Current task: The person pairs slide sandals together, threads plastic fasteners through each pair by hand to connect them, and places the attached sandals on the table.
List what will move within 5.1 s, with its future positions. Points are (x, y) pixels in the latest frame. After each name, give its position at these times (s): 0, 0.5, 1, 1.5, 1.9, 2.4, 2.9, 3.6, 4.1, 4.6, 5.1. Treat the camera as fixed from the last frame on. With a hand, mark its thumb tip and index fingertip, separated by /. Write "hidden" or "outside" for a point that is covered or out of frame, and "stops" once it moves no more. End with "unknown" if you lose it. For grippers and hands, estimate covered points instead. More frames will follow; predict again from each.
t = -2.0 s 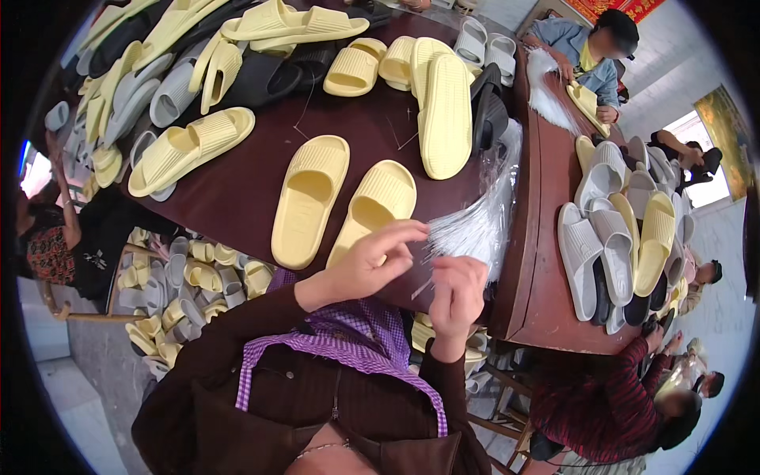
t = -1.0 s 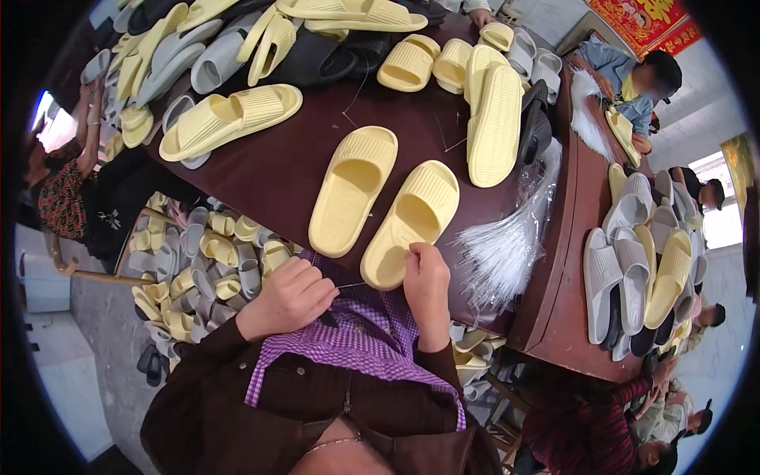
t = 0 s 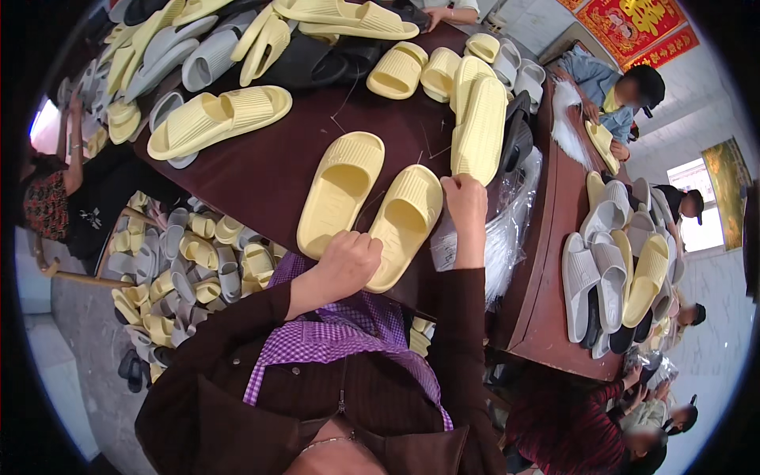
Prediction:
yellow slide sandal: (403, 226) (401, 225) (390, 230) stops
thin clear plastic fastener: (405, 195) (422, 153) (414, 152) (410, 131) (358, 131) (362, 140) (400, 149) (422, 151) (417, 154) stops
left hand: (371, 255)/(365, 258) (372, 255)/(370, 254) (337, 270)/(333, 267) (353, 193)/(358, 185) (361, 190)/(362, 185) (363, 190)/(361, 184) (381, 162)/(386, 149) (415, 152)/(414, 154) stops
right hand: (450, 177)/(454, 180) (420, 161)/(424, 160) (416, 161)/(418, 161) (408, 142)/(410, 140) (369, 135)/(367, 130) (372, 138)/(369, 135) (418, 146)/(415, 141) (428, 160)/(427, 158) (419, 163)/(420, 162) stops

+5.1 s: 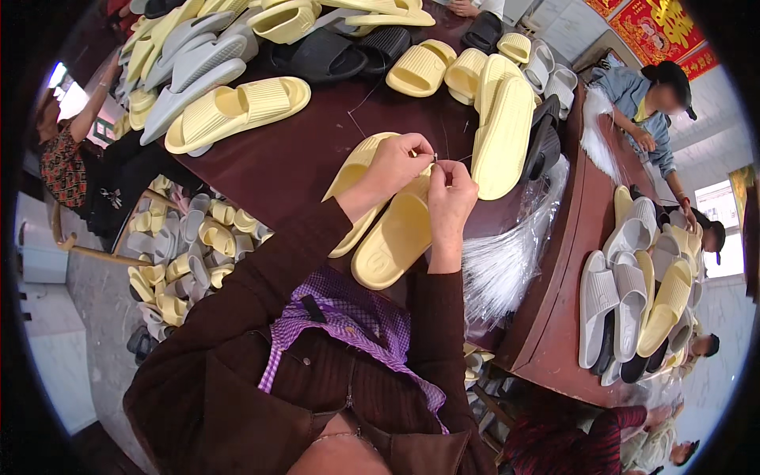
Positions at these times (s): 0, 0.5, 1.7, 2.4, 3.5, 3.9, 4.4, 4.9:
yellow slide sandal: (359, 197) (357, 199) (571, 271) (567, 325) stops
yellow slide sandal: (397, 230) (396, 231) (627, 252) (598, 345) stops
yellow slide sandal: (268, 103) (268, 103) (268, 103) (275, 100) (372, 268) (391, 251) (361, 215) (298, 173)
yellow slide sandal: (210, 120) (210, 120) (210, 120) (213, 117) (422, 217) (475, 221) (453, 216) (443, 219)
left hand: (431, 157)/(430, 157) (428, 162)/(432, 161) (282, 156)/(281, 143) (181, 132)/(189, 130) (454, 170)/(473, 149) (349, 218)/(354, 180) (296, 210)/(307, 190) (285, 76)/(294, 58)
right hand: (438, 166)/(441, 165) (440, 164)/(440, 163) (602, 292)/(610, 287) (611, 355)/(617, 355) (482, 222)/(484, 189) (517, 221)/(510, 198) (488, 235)/(488, 215) (517, 210)/(508, 193)

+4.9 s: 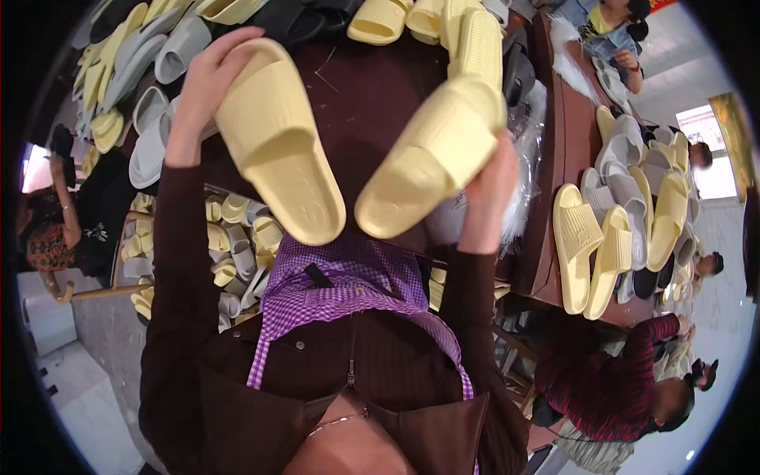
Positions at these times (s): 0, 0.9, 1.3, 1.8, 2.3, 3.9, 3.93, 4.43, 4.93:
yellow slide sandal: (278, 142) (314, 137) stops
yellow slide sandal: (433, 157) (402, 148) stops
thin clear plastic fastener: hidden hidden hidden hidden hidden (540, 278) (535, 273) (447, 195) (443, 174)
left hand: (249, 48)/(254, 30) (379, 221)/(385, 207) (388, 229)/(395, 218) (383, 221)/(389, 211) (389, 225)/(396, 216) (462, 235)/(466, 231) (463, 234)/(467, 230) (372, 233)/(364, 226) (359, 236)/(346, 230)
right hand: (505, 137)/(492, 123) (468, 188)/(466, 176) (443, 192)/(444, 188) (459, 185)/(460, 179) unknown

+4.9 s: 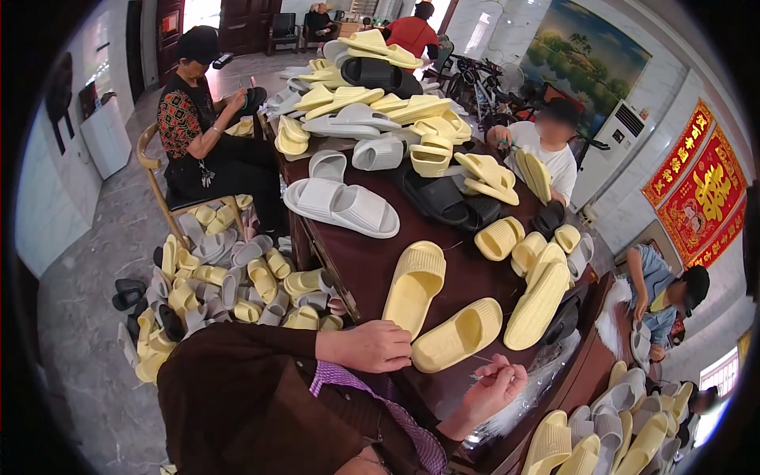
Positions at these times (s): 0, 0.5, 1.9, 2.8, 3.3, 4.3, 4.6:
thin clear plastic fastener: (481, 360) (473, 356) hidden (440, 337) (458, 314) (483, 278) (466, 255)
left hand: (406, 364)/(402, 355) (406, 363)/(400, 355) (401, 363)/(395, 358) (423, 348)/(416, 346) (446, 334)/(437, 331) (422, 295)/(421, 293) (419, 289)/(423, 287)
right hand: (511, 368)/(513, 364) (493, 356)/(503, 348) (434, 358)/(437, 340) (453, 347)/(454, 344) (505, 319)/(505, 316) (476, 287)/(480, 285) (461, 266)/(461, 264)

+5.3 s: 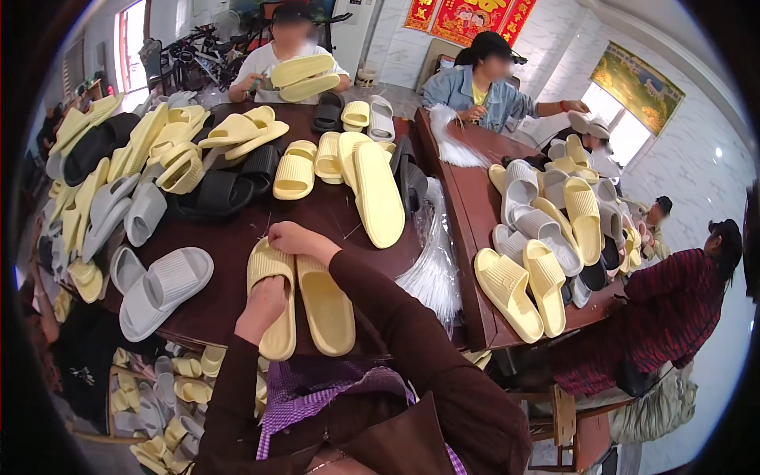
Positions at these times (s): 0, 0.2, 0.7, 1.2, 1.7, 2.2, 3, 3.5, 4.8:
yellow slide sandal: (272, 297) (273, 297) (274, 298) (279, 299) (285, 312) (288, 308) (288, 309) (287, 310) (362, 244)
yellow slide sandal: (325, 303) (325, 303) (325, 303) (325, 305) (324, 319) (325, 317) (324, 318) (324, 321) (410, 209)
thin clear plastic fastener: (266, 239) (271, 241) (270, 224) (303, 231) (316, 236) (319, 233) (318, 237) (321, 244) hidden
left hand: (280, 288)/(279, 285) (283, 290)/(281, 288) (286, 292)/(284, 288) (282, 257)/(282, 244) (311, 239)/(312, 240) (311, 233)/(313, 237) (312, 236)/(313, 238) (317, 244)/(317, 244) (246, 284)/(250, 278)
right hand: (271, 243)/(269, 239) (275, 247)/(273, 243) (277, 236)/(276, 233) (309, 229)/(307, 225) (324, 233)/(320, 231) (325, 242)/(324, 240) (324, 244)/(323, 243) (322, 246)/(321, 245) (412, 220)/(420, 223)

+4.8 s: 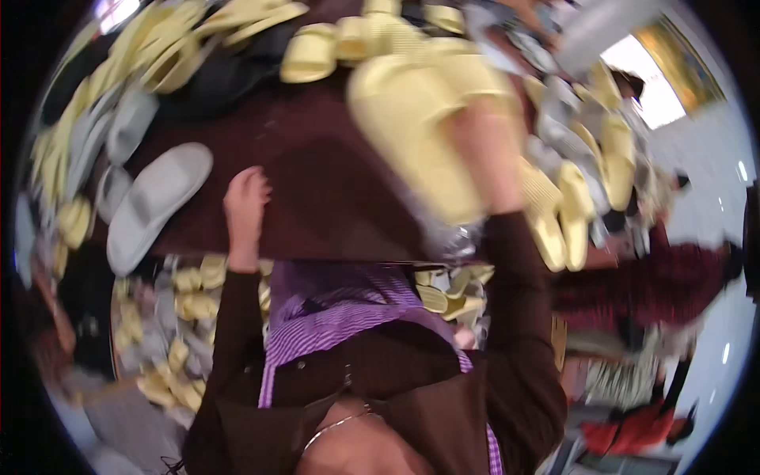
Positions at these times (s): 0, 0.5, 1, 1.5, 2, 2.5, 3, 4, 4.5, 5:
yellow slide sandal: (410, 133) (540, 140) stops
yellow slide sandal: (479, 101) (595, 148) stops
gray slide sandal: (175, 180) (175, 180) (192, 154) (258, 160) (251, 210) (201, 221) (294, 170) stops
gray slide sandal: (137, 228) (137, 228) (173, 207) (296, 205) (332, 228) (394, 205) (364, 204) stops
left hand: (254, 178)/(259, 172) (145, 235)/(135, 231) (155, 254)/(154, 240) (300, 256)/(312, 249) (203, 210)/(212, 204) (133, 200)/(139, 193) (240, 98)/(234, 86) (343, 233)/(344, 221) (346, 232)/(347, 220) (371, 236)/(377, 221)
right hand: (461, 117)/(469, 121) (590, 128)/(594, 118) (389, 196)/(382, 187) (337, 228)/(327, 213) (386, 229)/(371, 208) (466, 190)/(462, 172) (467, 88)/(471, 77) (446, 192)/(443, 186) (453, 190)/(451, 187) (443, 230)/(444, 231)

